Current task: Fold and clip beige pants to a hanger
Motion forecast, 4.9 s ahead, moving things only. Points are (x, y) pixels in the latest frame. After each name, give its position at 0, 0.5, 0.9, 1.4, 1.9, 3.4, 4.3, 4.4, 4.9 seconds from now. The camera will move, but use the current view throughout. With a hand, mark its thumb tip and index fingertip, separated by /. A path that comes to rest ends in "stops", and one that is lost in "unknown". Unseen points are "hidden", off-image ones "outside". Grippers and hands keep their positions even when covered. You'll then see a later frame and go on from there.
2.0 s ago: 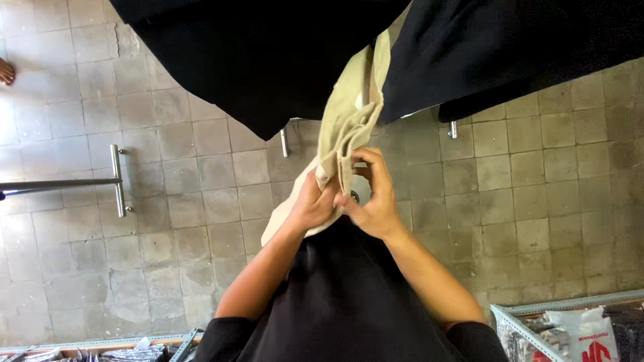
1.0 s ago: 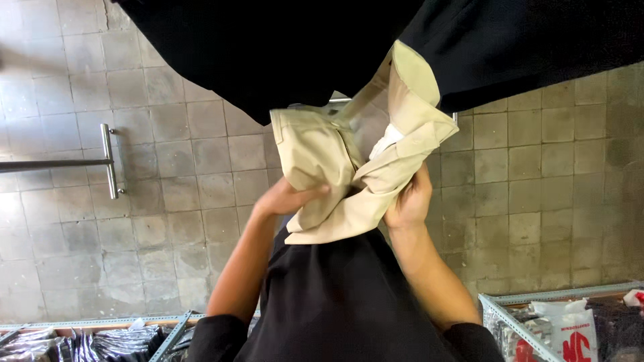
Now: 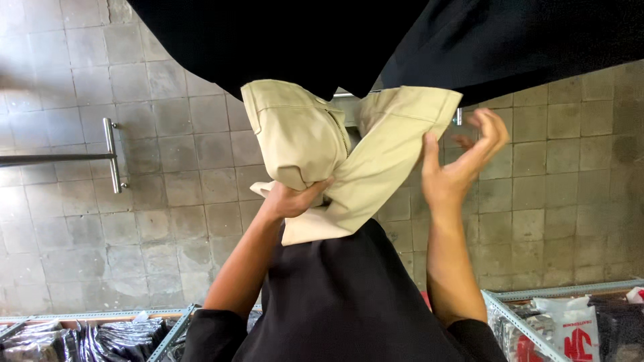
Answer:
beige pants: (342, 161) (344, 166) (337, 162) (340, 162) (339, 162) (356, 163) (349, 156) (348, 155) (341, 153)
left hand: (324, 188)/(325, 167) (343, 199)/(332, 164) (342, 180)/(319, 160) (348, 188)/(323, 160) (351, 195)/(327, 164) (355, 194)/(339, 166) (354, 182)/(337, 157) (351, 182)/(335, 158) (348, 183)/(325, 154)
right hand: (433, 130)/(471, 112) (357, 175)/(361, 168) (353, 180)/(357, 184) (352, 173)/(357, 169) (359, 170)/(368, 172) (377, 163)/(380, 166) (367, 170)/(371, 158) (363, 173)/(367, 162) (365, 164)/(366, 164)

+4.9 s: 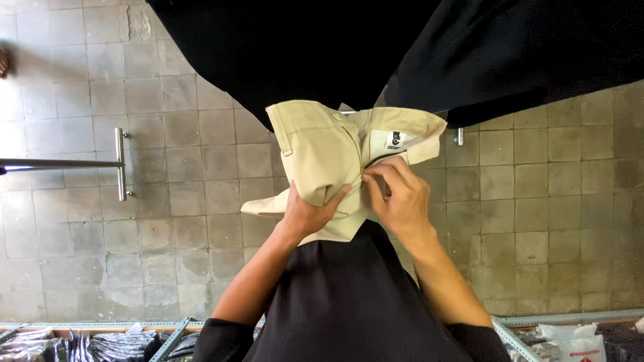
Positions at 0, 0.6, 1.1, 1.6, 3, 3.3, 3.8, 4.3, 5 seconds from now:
beige pants: (344, 163) (344, 162) (348, 169) (334, 175) (337, 181) (345, 180) (341, 168) (341, 160) (331, 143)
left hand: (350, 192)/(329, 164) (352, 193)/(333, 166) (348, 202)/(333, 167) (331, 197)/(322, 175) (343, 207)/(319, 192) (334, 226)/(326, 192) (342, 208)/(306, 124) (334, 158)/(317, 164) (297, 125)/(297, 124)
right hand: (366, 173)/(367, 173) (367, 168)/(367, 171) (355, 178)/(358, 179) (342, 186)/(343, 190) (357, 179)/(361, 179) (375, 170)/(376, 171) (357, 187)/(358, 185) (344, 174)/(344, 173) (329, 180)/(337, 187)

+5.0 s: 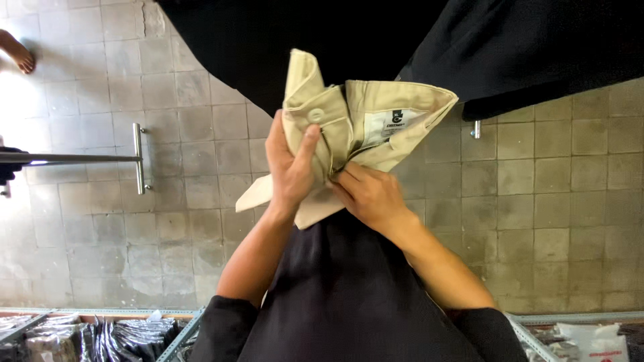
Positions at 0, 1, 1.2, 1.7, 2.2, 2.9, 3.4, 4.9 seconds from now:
beige pants: (342, 141) (363, 158) (368, 159) (364, 156) (367, 163) (350, 166) (360, 156) (375, 164)
left hand: (308, 124)/(307, 123) (314, 159)/(301, 151) (304, 166)/(311, 105) (310, 156)/(309, 156) (366, 204)/(351, 172) (305, 158)/(276, 167) (308, 172)/(293, 174) (340, 183)/(314, 137)
right hand: (340, 178)/(348, 185) (415, 182)/(425, 190) (418, 181)/(431, 193) (399, 171)/(418, 192) (370, 196)/(382, 207) (377, 214)/(381, 214) (377, 190)/(363, 177) (360, 180)/(362, 180)

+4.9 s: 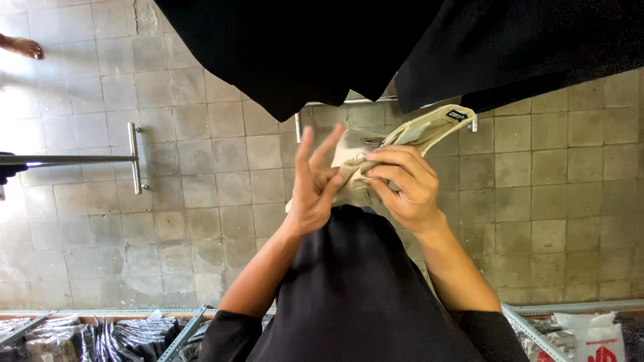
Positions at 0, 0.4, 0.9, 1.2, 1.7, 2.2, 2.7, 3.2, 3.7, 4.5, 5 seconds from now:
beige pants: (377, 156) (366, 159) (365, 154) (363, 160) (363, 163) (360, 160) (352, 156) (378, 156) (384, 153) (349, 167) (354, 163)
left hand: (341, 177)/(315, 130) (327, 170)/(302, 133) (358, 182)/(356, 150) (351, 172)/(345, 157) (352, 167)/(345, 161) (338, 159)/(333, 156) (297, 144)/(293, 139) (296, 138)/(296, 134) (283, 150)/(288, 145) (312, 180)/(313, 171) (321, 189)/(308, 145)
right hand: (362, 173)/(364, 173) (353, 169)/(361, 172) (355, 166)/(362, 172) (361, 167)/(379, 163) (362, 165)/(372, 167) (356, 174)/(378, 176) (418, 171)/(421, 167) (454, 170)/(485, 174) (487, 162)/(499, 172) (339, 189)/(339, 145) (364, 176)/(367, 166)

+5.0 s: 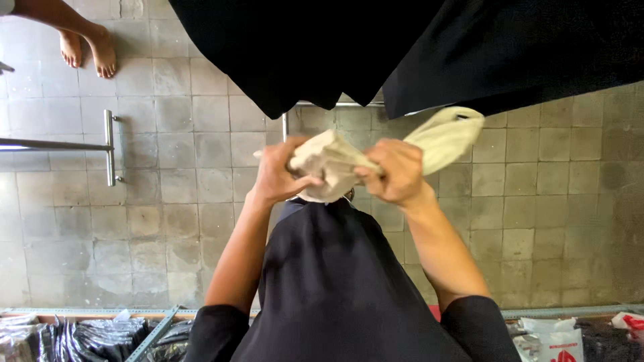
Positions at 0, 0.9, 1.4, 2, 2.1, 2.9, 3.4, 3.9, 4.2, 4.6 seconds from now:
beige pants: (347, 161) (375, 163) (346, 159) (384, 151) (383, 152) (401, 134) (402, 133) (385, 136) (384, 136) (372, 148)
left hand: (314, 185)/(301, 141) (341, 196)/(347, 177) (300, 180)/(307, 149) (307, 128)/(306, 141) (300, 137)/(300, 140) (356, 188)/(340, 146) (334, 140)/(331, 136) (307, 154)/(312, 128) (343, 172)/(336, 150) (301, 163)/(305, 154)
right hand: (357, 174)/(360, 165) (395, 140)/(406, 121) (452, 166)/(422, 132) (445, 155)/(457, 124) (455, 141)/(462, 121) (434, 145)/(461, 114) (454, 141)/(477, 104) (462, 124)/(466, 106) (416, 152)/(449, 114) (472, 133)/(447, 119)

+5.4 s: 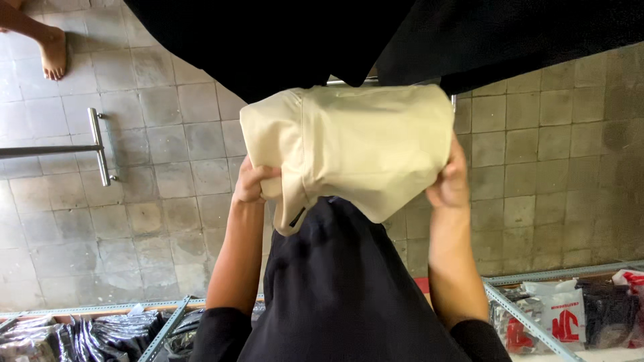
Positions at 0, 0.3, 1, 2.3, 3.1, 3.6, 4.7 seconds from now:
beige pants: (350, 149) (347, 151) (345, 150) (345, 151) (426, 134) (480, 154) (599, 82)
left hand: (287, 171)/(282, 142) (296, 172)/(285, 147) (227, 163)/(281, 141) (265, 145)/(259, 123) (365, 131)/(371, 124) (471, 147)/(473, 139) (584, 33)/(580, 41)
right hand: (454, 149)/(432, 109) (398, 164)/(427, 120) (424, 153)/(425, 144) (402, 161)/(424, 123) (482, 151)/(535, 131) (479, 166)/(484, 148) (642, 69)/(615, 79)

